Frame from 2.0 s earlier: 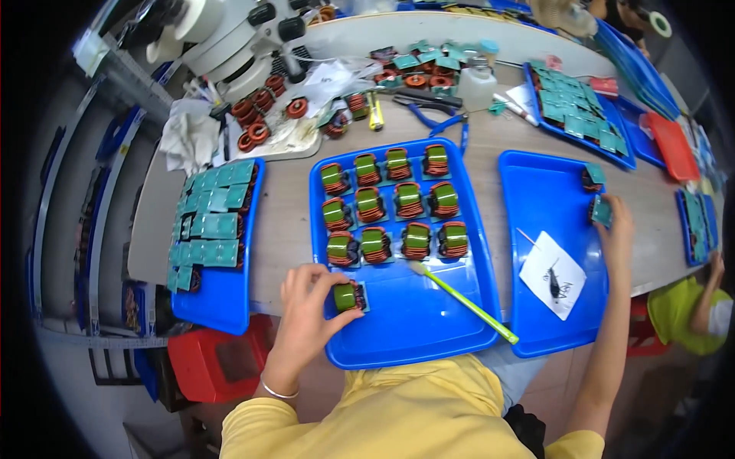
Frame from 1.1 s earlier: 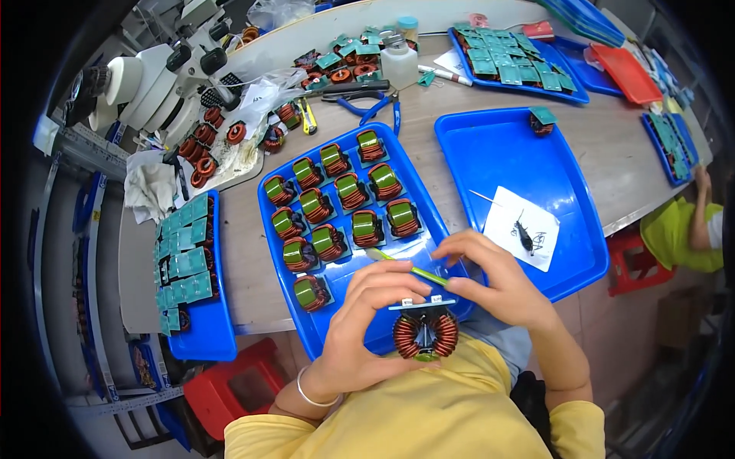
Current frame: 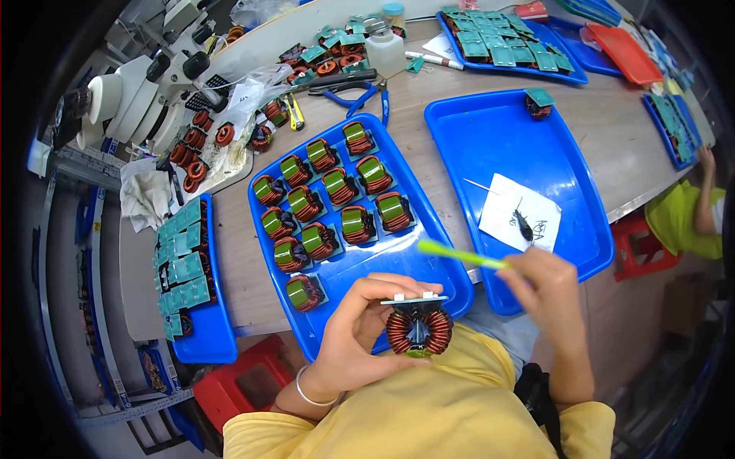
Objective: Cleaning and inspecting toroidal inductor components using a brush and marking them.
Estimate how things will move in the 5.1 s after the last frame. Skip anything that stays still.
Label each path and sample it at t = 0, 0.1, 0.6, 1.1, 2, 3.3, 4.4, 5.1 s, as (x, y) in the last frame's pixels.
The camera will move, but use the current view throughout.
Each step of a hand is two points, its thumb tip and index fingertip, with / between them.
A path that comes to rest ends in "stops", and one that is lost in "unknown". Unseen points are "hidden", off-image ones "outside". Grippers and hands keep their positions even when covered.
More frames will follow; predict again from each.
green toothbrush: (471, 258) (446, 282) (459, 290) stops
black tweezers: (524, 225) (524, 225) (525, 226) (548, 236) (470, 320) (464, 316) (463, 314) (478, 301)
left hand: (431, 374)/(409, 297) (429, 378)/(406, 294) (435, 374)/(408, 292) (404, 378)/(410, 286) (445, 380)/(413, 298) (442, 367)/(419, 295) (441, 367)/(417, 291) (436, 370)/(415, 288)
right hand: (512, 267)/(515, 260) (480, 289)/(480, 279) (529, 235)/(538, 221) (554, 237)/(555, 223) (480, 337)/(486, 323) (474, 335)/(481, 319) (471, 337)/(479, 313) (476, 321)/(496, 299)

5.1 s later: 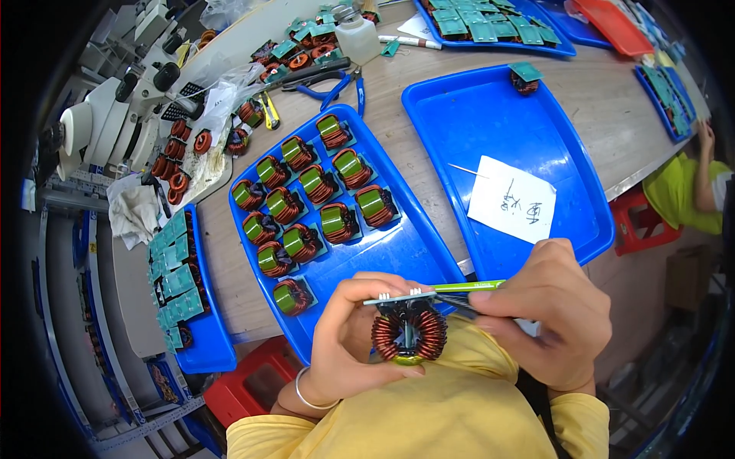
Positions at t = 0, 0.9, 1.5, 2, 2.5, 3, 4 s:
copper toroidal inductor on green board: (409, 328) (418, 333) (425, 333) (432, 336) (432, 335) (425, 337) (427, 330)
black tweezers: (465, 306) (497, 295) (481, 264) (512, 273) (480, 314) (464, 327) (465, 341)
left hand: (428, 375)/(398, 292) (425, 383)/(393, 263) (422, 372)/(408, 294) (421, 377)/(404, 295) (425, 368)/(413, 284) (422, 364)/(398, 282) (419, 359)/(402, 317)
right hand: (464, 326)/(484, 304) (493, 317)/(499, 281) (444, 361)/(482, 251) (441, 370)/(507, 264) (420, 366)/(498, 307) (415, 374)/(469, 331) (467, 361)/(476, 336)

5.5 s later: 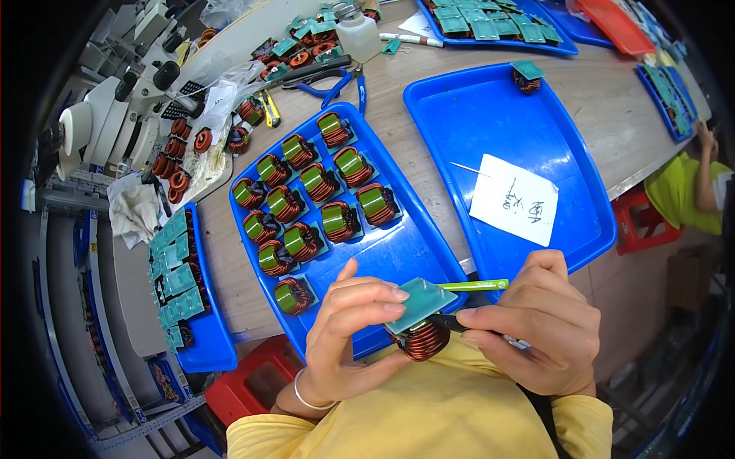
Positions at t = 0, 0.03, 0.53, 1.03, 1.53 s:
copper toroidal inductor on green board: (421, 321) (422, 321) (402, 325) (405, 313) (324, 303)
black tweezers: (455, 325) (455, 325) (521, 290) (439, 225) (409, 241)
left hand: (421, 350)/(398, 310) (421, 350)/(398, 310) (410, 369)/(381, 285) (416, 344)/(361, 289) (343, 325)/(308, 289)
right hand: (467, 334)/(471, 316) (468, 333)/(471, 316) (484, 340)/(509, 276) (411, 341)/(442, 213) (435, 304)/(414, 246)

